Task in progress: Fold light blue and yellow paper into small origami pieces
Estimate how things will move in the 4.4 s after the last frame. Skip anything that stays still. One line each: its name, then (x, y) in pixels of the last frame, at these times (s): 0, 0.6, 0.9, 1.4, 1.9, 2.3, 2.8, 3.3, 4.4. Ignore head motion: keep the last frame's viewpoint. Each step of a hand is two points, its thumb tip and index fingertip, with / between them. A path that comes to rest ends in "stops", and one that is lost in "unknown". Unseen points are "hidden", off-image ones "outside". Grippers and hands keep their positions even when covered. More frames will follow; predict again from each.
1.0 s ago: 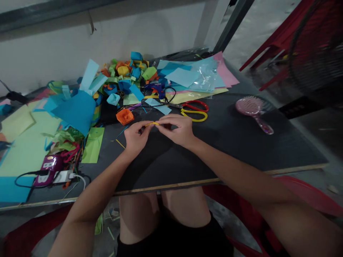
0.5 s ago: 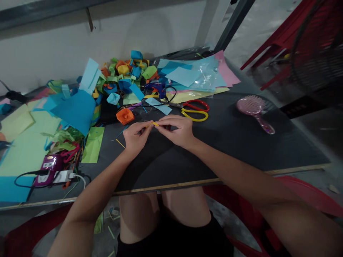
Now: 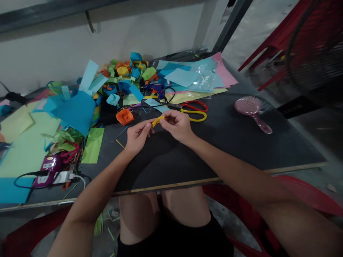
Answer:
left hand: (153, 124)/(158, 120) (155, 126)/(157, 122) (160, 130)/(158, 121) (152, 125)/(155, 123) (157, 132)/(161, 127) (153, 127)/(156, 124) (158, 128)/(156, 123) (157, 127)/(155, 125) (154, 125)/(153, 123)
right hand: (159, 121)/(160, 120) (158, 120)/(158, 120) (158, 120)/(157, 118) (155, 124)/(152, 120) (157, 123)/(154, 120) (158, 122)/(153, 121) (158, 123)/(153, 118) (156, 125)/(153, 123) (154, 127)/(151, 123)

